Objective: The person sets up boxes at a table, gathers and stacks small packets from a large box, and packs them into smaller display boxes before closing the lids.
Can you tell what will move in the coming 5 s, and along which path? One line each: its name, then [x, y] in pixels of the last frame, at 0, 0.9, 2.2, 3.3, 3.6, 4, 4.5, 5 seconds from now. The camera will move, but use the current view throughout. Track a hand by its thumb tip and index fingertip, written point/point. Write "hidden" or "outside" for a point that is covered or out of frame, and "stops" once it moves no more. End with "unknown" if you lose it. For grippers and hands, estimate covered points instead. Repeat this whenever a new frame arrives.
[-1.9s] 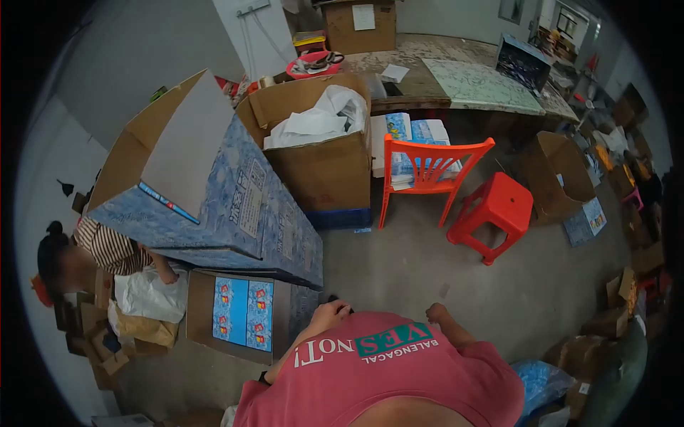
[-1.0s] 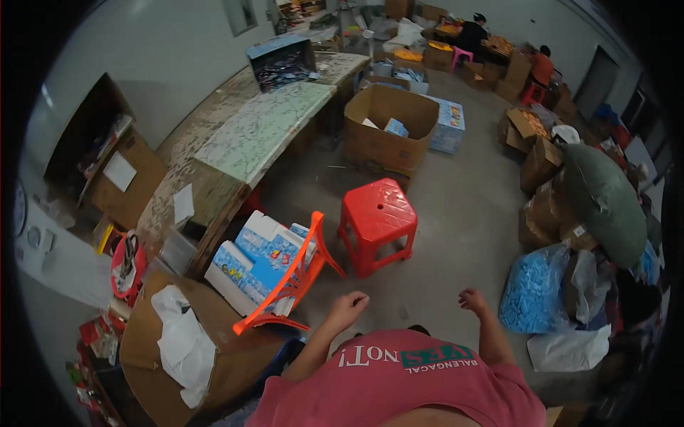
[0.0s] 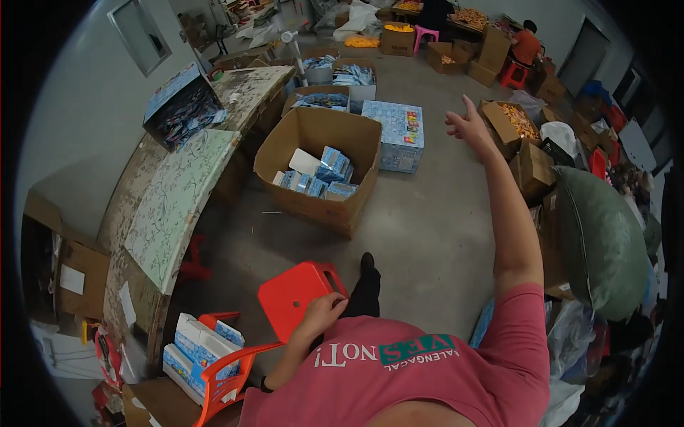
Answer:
empty blue printed carton: [397, 135] [389, 124] [376, 46] [228, 91] [176, 129] [154, 166] [135, 196] [106, 233]
left hand: [347, 302]/[345, 299] [334, 149]/[332, 155] [337, 107]/[337, 110] [229, 155]/[255, 150] [185, 189]/[216, 187] [154, 213]/[177, 206] [136, 213]/[138, 220] [162, 225]/[152, 231]
right hand: [448, 115]/[464, 98] [377, 122]/[376, 121] [381, 31]/[386, 27] [234, 37]/[239, 43] [184, 71]/[187, 76] [163, 108]/[165, 110] [111, 152]/[115, 147] [131, 135]/[130, 134]

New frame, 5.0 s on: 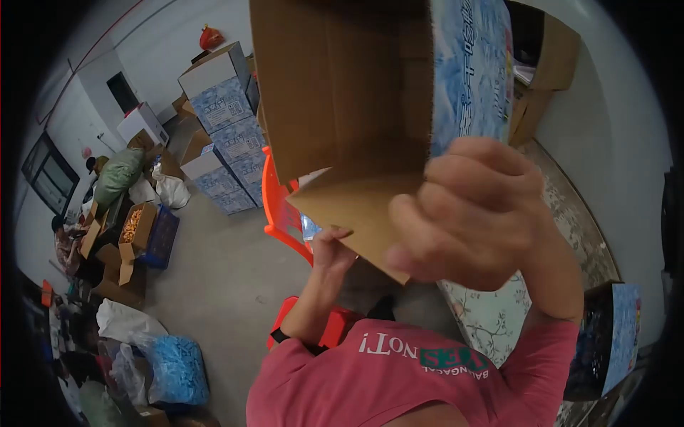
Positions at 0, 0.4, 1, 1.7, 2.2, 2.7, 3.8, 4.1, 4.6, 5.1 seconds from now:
empty blue printed carton: [374, 117] [283, 70] [318, 80] stops
red plastic stool: [310, 323] hidden hidden hidden [305, 348] [306, 345] hidden hidden hidden hidden
left hand: [340, 233]/[348, 211] [296, 117]/[297, 112] [437, 159]/[441, 158] [464, 354]/[470, 348] [450, 313]/[461, 312] [439, 316]/[464, 313] [469, 305]/[478, 297] [503, 205]/[506, 197] [479, 139]/[480, 131] [485, 321]/[493, 323]
right hand: [403, 230]/[419, 219] [498, 184]/[504, 189] [476, 308]/[478, 316] [376, 413]/[373, 414] [354, 363]/[354, 363] [347, 358]/[346, 364] [432, 373]/[432, 374] [391, 269]/[398, 257] [326, 227]/[330, 211] [362, 325]/[372, 312]

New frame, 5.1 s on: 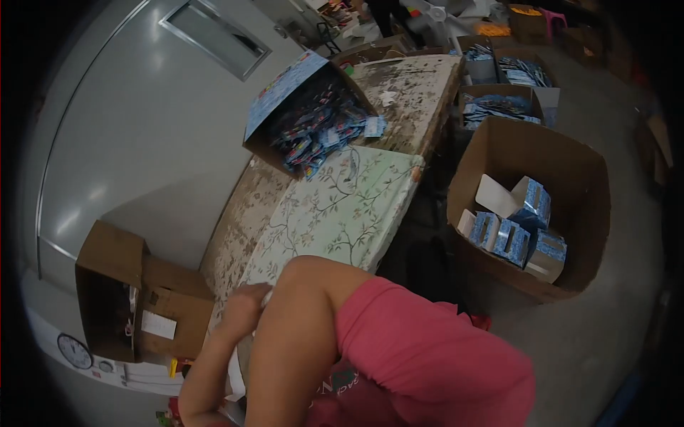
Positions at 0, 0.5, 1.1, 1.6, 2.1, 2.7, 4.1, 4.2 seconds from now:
blue carton full of packets: [308, 115] [308, 115] [308, 115] [308, 115] [300, 128] [311, 143] [306, 149] [306, 149]
stack of nested blue display boxes: [527, 203] [527, 203] [527, 203] [527, 203] [527, 203] [527, 203] [525, 220] [527, 221]
left hand: [262, 302]/[263, 290] [326, 336]/[327, 330] [354, 344]/[355, 342] [367, 316]/[369, 316] [357, 310]/[360, 310] [344, 313]/[345, 308] [381, 256]/[369, 233] [381, 256]/[369, 234]
right hand: outside [300, 390]/[272, 386] [371, 130]/[372, 121] [363, 103]/[371, 100] [361, 139]/[367, 137] [383, 164]/[390, 163] [474, 213]/[474, 212] [475, 214]/[477, 213]

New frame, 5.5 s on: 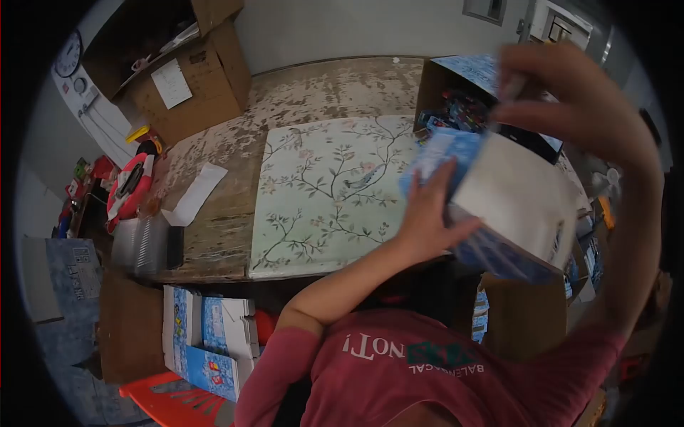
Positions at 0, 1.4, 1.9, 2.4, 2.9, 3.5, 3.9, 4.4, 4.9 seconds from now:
stack of nested blue display boxes: [502, 208] [211, 204] stops
open blue display box with white interior: hidden [362, 166] [340, 176] [331, 168] stops
black pouch with strap: hidden hidden hidden hidden hidden [311, 364] [248, 365] [265, 419] [261, 425]
bunch of blue candy packets: hidden hidden [487, 184] [461, 205] [443, 221] [420, 224] stops
left hand: [467, 218]/[444, 165] [169, 197]/[144, 204] [350, 216]/[357, 200] [424, 204]/[422, 186] [429, 231]/[431, 208] [307, 346]/[333, 306] outside/[150, 411] outside outside
right hand: [511, 113]/[512, 99] [358, 198]/[355, 190] [480, 200]/[499, 175] [448, 211]/[454, 188] [483, 183]/[496, 179] [436, 198]/[443, 185] [434, 197]/[440, 186] stops

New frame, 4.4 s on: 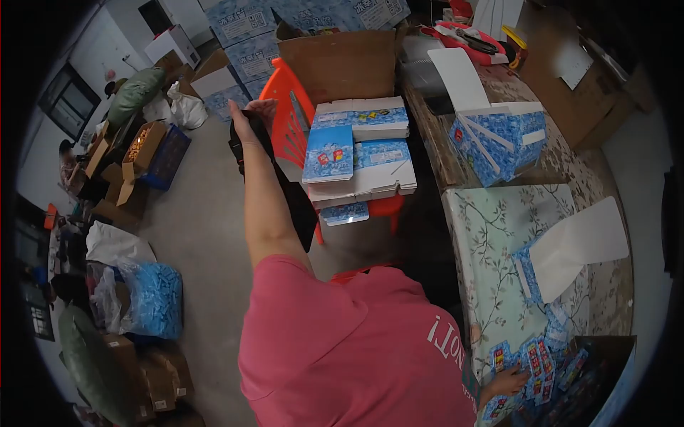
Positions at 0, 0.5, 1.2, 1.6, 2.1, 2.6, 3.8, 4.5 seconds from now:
black pouch with strap: [299, 213] [286, 207] [297, 217] [302, 218] [319, 232] hidden hidden hidden
bunch of blue candy packets: [501, 358] [501, 358] [501, 358] [501, 358] [501, 358] [501, 358] [530, 262] [494, 268]
blue candy packet: hidden hidden hidden hidden hidden [562, 339] [562, 339] [548, 300]
left hand: [229, 103]/[261, 103] [229, 129]/[249, 116] [289, 200]/[285, 194] [305, 190]/[302, 191] [319, 208]/[320, 207] [486, 293]/[496, 286] [535, 270]/[537, 264] [496, 259]/[498, 256]
right hand: [520, 366]/[528, 370] [520, 366]/[528, 369] [520, 366]/[528, 367] [521, 365]/[527, 368] [521, 363]/[527, 366] [521, 362]/[529, 372] [520, 334]/[540, 331] [549, 318]/[554, 303]

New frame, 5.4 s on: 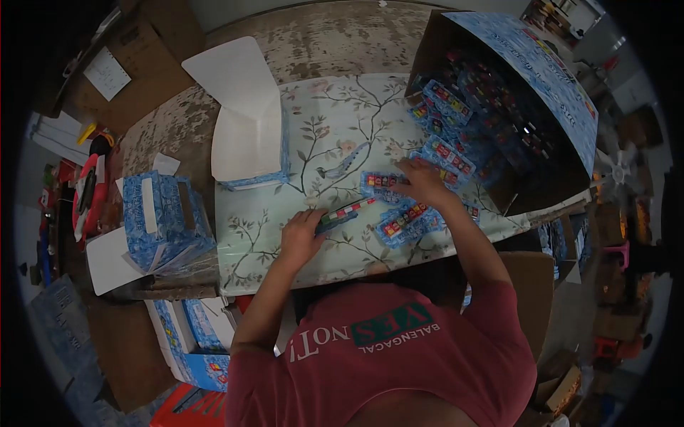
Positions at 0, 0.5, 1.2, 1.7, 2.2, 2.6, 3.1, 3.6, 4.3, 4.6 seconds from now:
open blue display box with white interior: [250, 147] [250, 147] [250, 147] [250, 147] [250, 147] [250, 147] [250, 147] [250, 147] [251, 146] [270, 173]
bunch of blue candy packets: [342, 215] [344, 211] [348, 190] [316, 210] [319, 205] [334, 195] [320, 218] [349, 225] [345, 234] [337, 182]
blue candy packet: [386, 185] [392, 186] [356, 163] hidden hidden hidden hidden hidden hidden hidden
blue candy packet: [404, 222] [404, 222] [404, 222] [404, 222] [404, 222] [404, 222] [395, 223] [354, 218] hidden hidden
left hand: [326, 237]/[324, 210] [337, 223]/[330, 204] [331, 192]/[340, 187] [307, 204]/[310, 204] [306, 203]/[316, 200] [316, 197]/[325, 193] [310, 228]/[305, 223] [337, 245]/[336, 228] [225, 173]/[213, 165] [248, 216]/[246, 206]
right hand: [390, 187]/[396, 173] [430, 168]/[445, 146] [373, 156]/[371, 153] [392, 164]/[404, 150] [356, 188]/[376, 167] [343, 171]/[346, 170] [399, 225]/[419, 230] [345, 206]/[347, 196] [362, 254]/[357, 216] [344, 185]/[352, 154]

